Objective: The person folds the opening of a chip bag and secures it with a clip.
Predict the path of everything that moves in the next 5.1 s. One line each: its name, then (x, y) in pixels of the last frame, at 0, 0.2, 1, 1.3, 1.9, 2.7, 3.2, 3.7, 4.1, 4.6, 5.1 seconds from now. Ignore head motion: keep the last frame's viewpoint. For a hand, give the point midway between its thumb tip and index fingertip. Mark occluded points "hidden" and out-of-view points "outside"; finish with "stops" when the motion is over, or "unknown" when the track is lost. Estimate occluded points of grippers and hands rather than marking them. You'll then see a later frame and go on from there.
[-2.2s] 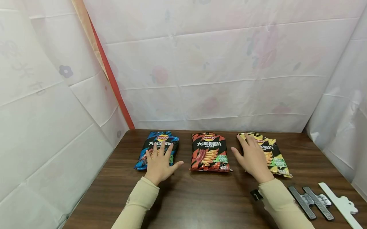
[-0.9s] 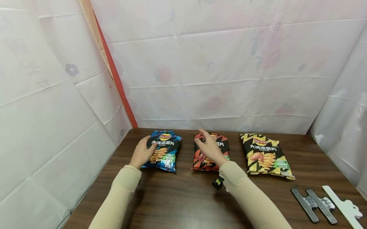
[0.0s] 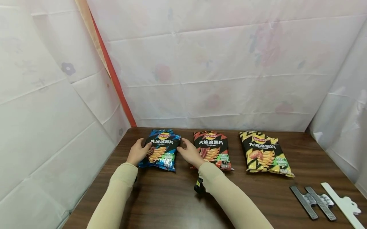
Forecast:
blue chip bag: (160, 149) (160, 149) (161, 149) (160, 149) (161, 151) (161, 153) (163, 155) (166, 156) (167, 158) (170, 160) (175, 163)
left hand: (141, 141) (141, 142) (143, 145) (144, 145) (143, 147) (145, 148) (145, 151) (147, 152) (149, 154) (152, 157) (158, 159)
right hand: (175, 142) (174, 144) (171, 147) (171, 148) (172, 147) (173, 149) (174, 150) (176, 152) (178, 153) (181, 155) (188, 157)

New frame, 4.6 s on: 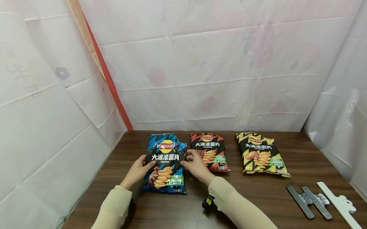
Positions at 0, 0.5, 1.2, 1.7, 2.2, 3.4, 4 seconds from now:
blue chip bag: (166, 163) (172, 165) (181, 168) (189, 168) (196, 168) (206, 168) (206, 169)
left hand: (149, 160) (154, 162) (164, 164) (171, 165) (179, 165) (188, 167) (188, 165)
right hand: (178, 157) (184, 159) (195, 160) (203, 161) (211, 160) (220, 152) (220, 153)

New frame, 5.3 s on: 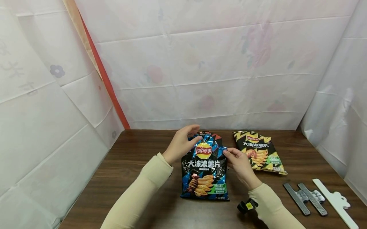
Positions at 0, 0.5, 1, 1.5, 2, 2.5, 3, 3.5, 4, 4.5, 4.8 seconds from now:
left hand: (197, 132) (202, 132) (202, 136) (203, 137) (202, 137) (201, 138) (200, 137) (199, 137) (202, 137) (207, 136) (205, 139)

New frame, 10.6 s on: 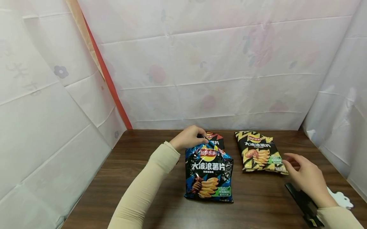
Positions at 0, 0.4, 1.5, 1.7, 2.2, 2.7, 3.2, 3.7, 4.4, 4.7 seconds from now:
dark gray bag clip: (299, 200) (299, 200) (299, 200) (299, 200) (300, 198) (299, 197) (298, 197) (297, 194) (282, 173) (272, 162)
right hand: (280, 158) (292, 168) (294, 186) (295, 189) (297, 192) (294, 191) (293, 190) (291, 183) (278, 164) (268, 154)

